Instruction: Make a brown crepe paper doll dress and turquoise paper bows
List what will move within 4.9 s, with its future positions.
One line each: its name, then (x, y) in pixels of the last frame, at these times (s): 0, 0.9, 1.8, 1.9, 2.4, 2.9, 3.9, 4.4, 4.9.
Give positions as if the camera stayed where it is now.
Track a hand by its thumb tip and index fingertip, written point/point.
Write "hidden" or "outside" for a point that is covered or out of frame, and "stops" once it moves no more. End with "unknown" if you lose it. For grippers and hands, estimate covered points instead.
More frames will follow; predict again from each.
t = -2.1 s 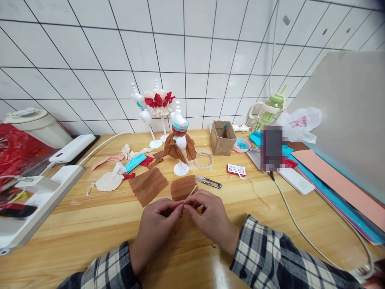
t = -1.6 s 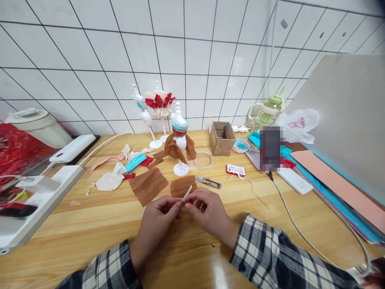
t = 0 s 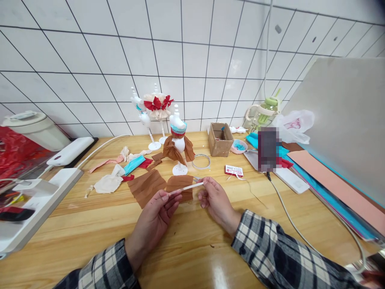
white tape backing strip: (192, 186) (230, 130) (222, 135) hidden hidden hidden hidden hidden hidden
thin translucent adhesive tape strip: (176, 192) (182, 197) (180, 199) (180, 199) (177, 199) (177, 205) (184, 206) (186, 205) hidden
left hand: (169, 196)/(166, 196) (176, 201)/(174, 201) (175, 201)/(172, 202) (175, 201)/(173, 202) (173, 199)/(170, 201) (170, 202)/(170, 204) (168, 213)/(176, 211) (180, 212)/(185, 211) (183, 210)/(188, 207)
right hand: (203, 180)/(203, 183) (234, 130)/(234, 131) (230, 136)/(226, 133) (232, 138)/(226, 135) (230, 145)/(230, 138) (193, 202)/(182, 198) (195, 211)/(197, 212) (193, 204)/(187, 177) (192, 205)/(184, 187)

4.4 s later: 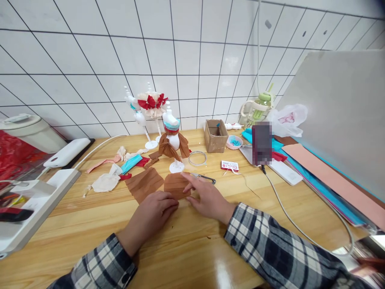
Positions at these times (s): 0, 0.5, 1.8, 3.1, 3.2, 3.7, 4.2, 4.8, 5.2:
thin translucent adhesive tape strip: (182, 200) hidden (172, 186) hidden hidden hidden (180, 180) (180, 182) (178, 189)
left hand: (176, 207)/(181, 206) (180, 205)/(184, 202) (175, 202)/(181, 200) (175, 199)/(176, 200) (178, 200)/(179, 201) (179, 207)/(184, 197) (184, 202)/(185, 200) (180, 201)/(181, 203) (180, 201)/(184, 201)
right hand: (188, 199)/(182, 173) (188, 201)/(180, 183) (187, 197)/(180, 189) (187, 193)/(189, 178) (186, 204)/(184, 187) (192, 196)/(187, 182) (191, 197)/(185, 187) (193, 197)/(186, 188) (191, 196)/(185, 194)

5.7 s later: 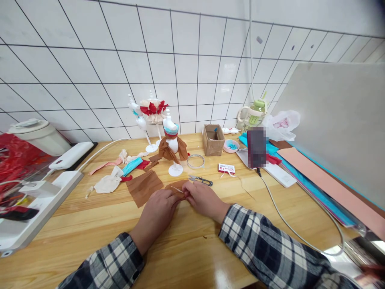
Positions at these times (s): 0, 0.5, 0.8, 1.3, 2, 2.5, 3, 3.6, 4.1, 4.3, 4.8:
small brown crepe paper piece: (176, 189) (176, 190) (177, 190) (177, 191) (178, 192) (178, 193) (179, 193) (180, 195) stops

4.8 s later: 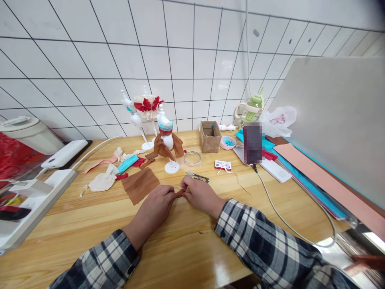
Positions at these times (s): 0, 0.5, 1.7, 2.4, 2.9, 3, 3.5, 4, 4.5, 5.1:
small brown crepe paper piece: (178, 193) (179, 194) (169, 189) (171, 187) (166, 193) (165, 194) (166, 195) (161, 201) (163, 201) (163, 206)
thin translucent adhesive tape strip: (179, 189) (179, 189) (190, 177) (189, 176) (176, 186) (175, 186) (176, 180) (173, 191) hidden hidden
left hand: (174, 198)/(180, 197) (170, 200)/(183, 196) (172, 199)/(167, 177) (170, 195)/(164, 176) (174, 198)/(176, 191) (173, 198)/(175, 192) (170, 196)/(172, 197) (171, 191)/(169, 193) (175, 196)/(176, 197) (174, 198)/(177, 200)
right hand: (185, 194)/(184, 190) (184, 194)/(184, 190) (188, 182)/(191, 178) (190, 181)/(191, 177) (179, 195)/(180, 191) (179, 195)/(180, 191) (176, 203)/(179, 186) (173, 195)/(181, 197) (174, 195)/(181, 202) (173, 195)/(180, 204)

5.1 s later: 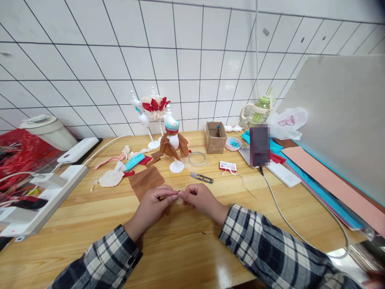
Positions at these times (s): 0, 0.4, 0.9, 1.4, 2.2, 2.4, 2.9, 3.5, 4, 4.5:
small brown crepe paper piece: (167, 204) (163, 199) (177, 203) (178, 198) (179, 199) (175, 197) (166, 192) (170, 193) (175, 204) (173, 200)
left hand: (178, 196)/(182, 199) (170, 187)/(171, 187) (178, 203)/(179, 207) (177, 200)/(180, 199) (178, 200)/(178, 203) (176, 197)/(177, 200) (172, 190)/(171, 192) (175, 192)/(175, 193) (177, 202)/(182, 202) (178, 200)/(179, 203)
right hand: (177, 194)/(185, 203) (181, 198)/(183, 196) (188, 194)/(187, 194) (191, 182)/(186, 183) (182, 198)/(181, 198) (181, 203)/(180, 203) (190, 194)/(181, 185) (178, 195)/(181, 198) (182, 200)/(185, 202) (180, 202)/(184, 201)

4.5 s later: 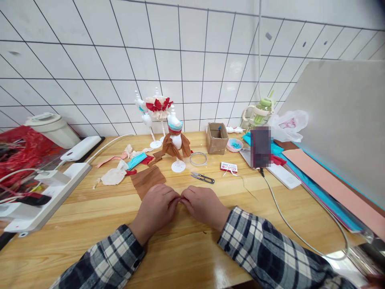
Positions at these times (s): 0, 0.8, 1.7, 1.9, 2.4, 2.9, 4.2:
small brown crepe paper piece: (175, 199) (173, 193) (171, 194) (171, 193) (177, 197) (175, 201) (177, 202)
left hand: (180, 199)/(180, 202) (179, 191)/(179, 192) (177, 192)/(178, 193) (177, 192)/(178, 192) (183, 199)/(184, 199) (178, 194)/(185, 192) (178, 192)/(188, 194)
right hand: (182, 201)/(186, 200) (184, 190)/(184, 191) (189, 195)/(179, 192) (189, 187)/(183, 180) (185, 194)/(179, 193) (186, 190)/(185, 189) (189, 184)/(189, 186)

